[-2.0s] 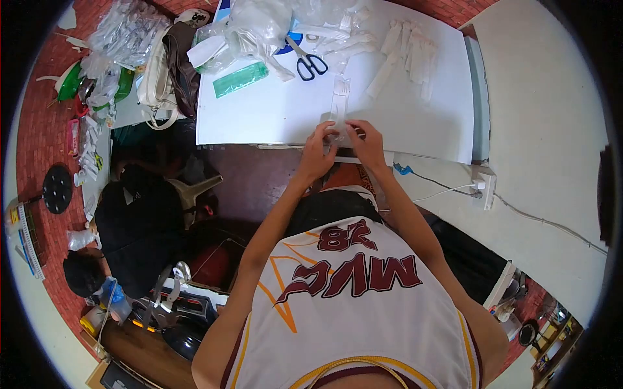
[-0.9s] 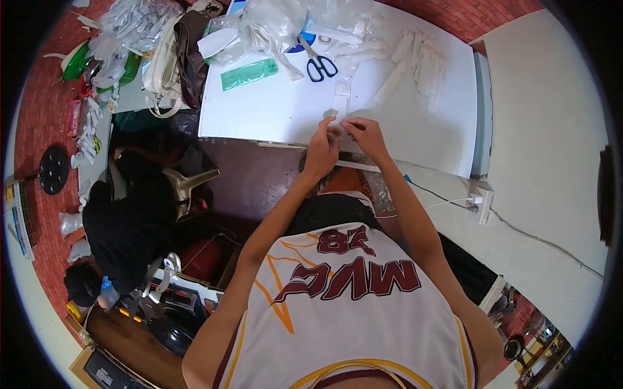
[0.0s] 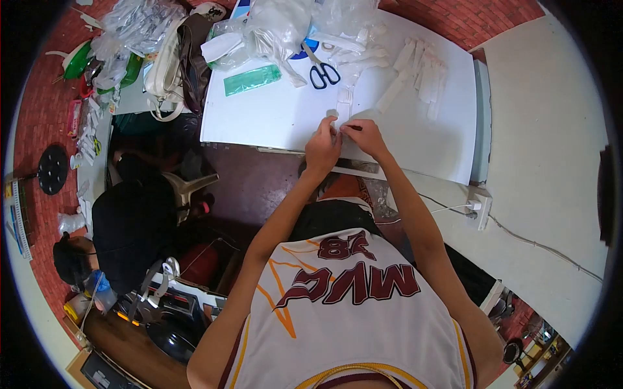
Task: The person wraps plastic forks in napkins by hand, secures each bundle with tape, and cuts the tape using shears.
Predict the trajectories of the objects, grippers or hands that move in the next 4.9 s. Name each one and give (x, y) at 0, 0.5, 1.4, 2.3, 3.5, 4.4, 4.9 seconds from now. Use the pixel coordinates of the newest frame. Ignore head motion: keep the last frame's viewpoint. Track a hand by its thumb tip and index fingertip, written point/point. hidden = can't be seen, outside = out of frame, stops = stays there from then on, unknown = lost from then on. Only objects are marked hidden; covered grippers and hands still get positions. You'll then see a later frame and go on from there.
napkin-wrapped fork in clear sleeve: (390, 92) (390, 92) (390, 92) (390, 117) (365, 106) (361, 116) (394, 62)
left hand: (341, 135)/(333, 118) (340, 135)/(335, 120) (340, 138)/(333, 119) (347, 135)/(337, 128) (327, 145)/(327, 138) (297, 138)/(300, 135) (299, 136)/(301, 128)
right hand: (343, 128)/(343, 128) (344, 129)/(343, 124) (347, 114)/(358, 113) (385, 149)/(388, 145) (363, 144)/(363, 114) (363, 149)/(364, 143) (408, 80)/(406, 76)

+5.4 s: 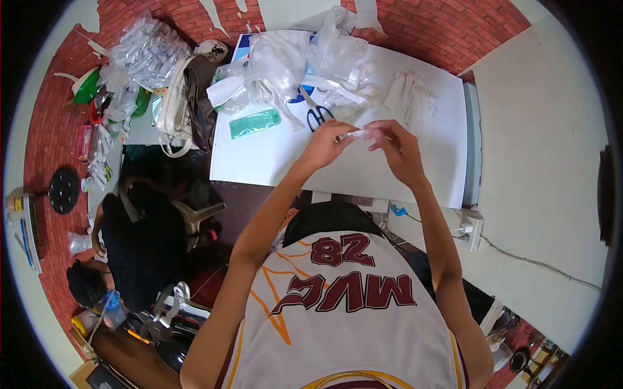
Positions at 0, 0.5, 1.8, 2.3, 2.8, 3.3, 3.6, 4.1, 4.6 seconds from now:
napkin-wrapped fork in clear sleeve: (358, 133) (368, 139) (361, 147) stops
left hand: (352, 141)/(355, 133) (349, 152)/(342, 127) (355, 173)/(352, 170) (356, 177)/(353, 168) (351, 178)/(350, 167) (351, 178)/(349, 174) stops
right hand: (372, 139)/(371, 127) (376, 134)/(372, 134) (364, 178)/(363, 174) (363, 176)/(361, 173) (360, 180)/(362, 179) (360, 183)/(362, 178) (360, 184)/(360, 179) (252, 190)/(247, 180) (234, 183)/(234, 182)

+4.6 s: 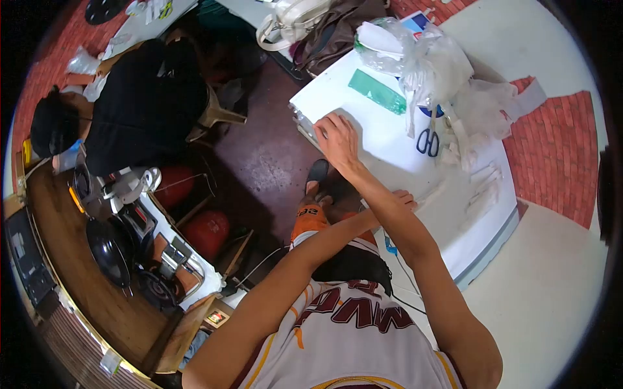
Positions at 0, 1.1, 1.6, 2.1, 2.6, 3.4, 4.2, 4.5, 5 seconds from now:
left hand: (407, 213)/(412, 207) (417, 216)/(420, 207) (418, 215)/(421, 204) (418, 217)/(423, 205) (419, 218)/(423, 205) (416, 217)/(423, 204) (418, 217)/(422, 204) (418, 220)/(423, 205) (292, 221)/(294, 220)
right hand: (318, 128)/(320, 128) (429, 214)/(429, 212) (428, 216)/(428, 213) (427, 209)/(427, 207) (425, 207)/(426, 206) (419, 210)/(424, 202) (423, 205)/(424, 203) (418, 205)/(423, 204) (427, 190)/(423, 198)

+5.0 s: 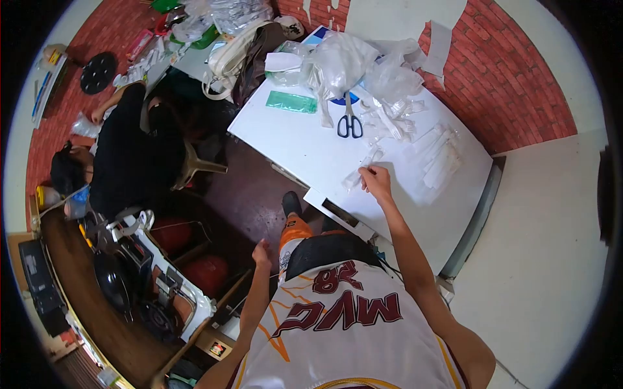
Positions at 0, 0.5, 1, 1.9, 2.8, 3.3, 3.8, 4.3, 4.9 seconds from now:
napkin-wrapped fork in clear sleeve: (362, 169) (411, 131) hidden hidden hidden hidden hidden hidden hidden
napkin-wrapped fork in clear sleeve: hidden hidden (390, 157) (351, 176) (354, 140) (352, 147) (348, 159) stops
left hand: (263, 238)/(265, 238) (261, 218)/(264, 221) (270, 188)/(275, 189) (308, 187)/(316, 185) (307, 170)/(311, 165) (337, 177)/(340, 149) (336, 191)/(337, 185) (338, 185)/(335, 180) (334, 186)/(335, 181)
right hand: (360, 168)/(361, 178) (411, 142)/(414, 144) (355, 182)/(364, 172) (320, 202)/(322, 192) (385, 141)/(382, 137) (354, 176)/(354, 172) (347, 189)/(347, 185) (350, 187)/(351, 183) (346, 185)/(352, 177)

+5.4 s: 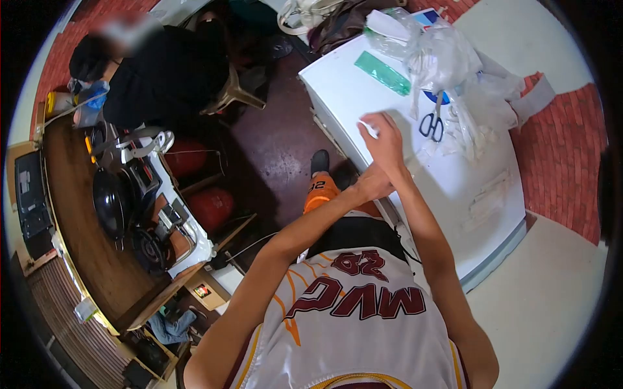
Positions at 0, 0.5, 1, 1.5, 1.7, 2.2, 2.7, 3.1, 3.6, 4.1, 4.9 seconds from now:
left hand: (396, 186)/(400, 175) (400, 180)/(398, 172) (400, 181)/(405, 169) (402, 185)/(407, 171) (402, 186)/(409, 170) (401, 187)/(408, 170) (407, 185)/(409, 170) (408, 181)/(408, 168) stops
right hand: (360, 125)/(365, 119) (312, 95)/(317, 88) (349, 86)/(351, 86) (417, 178)/(419, 173) (413, 176)/(417, 172) (423, 170)/(424, 169) (421, 170)/(423, 170) (415, 175)/(417, 173) stops

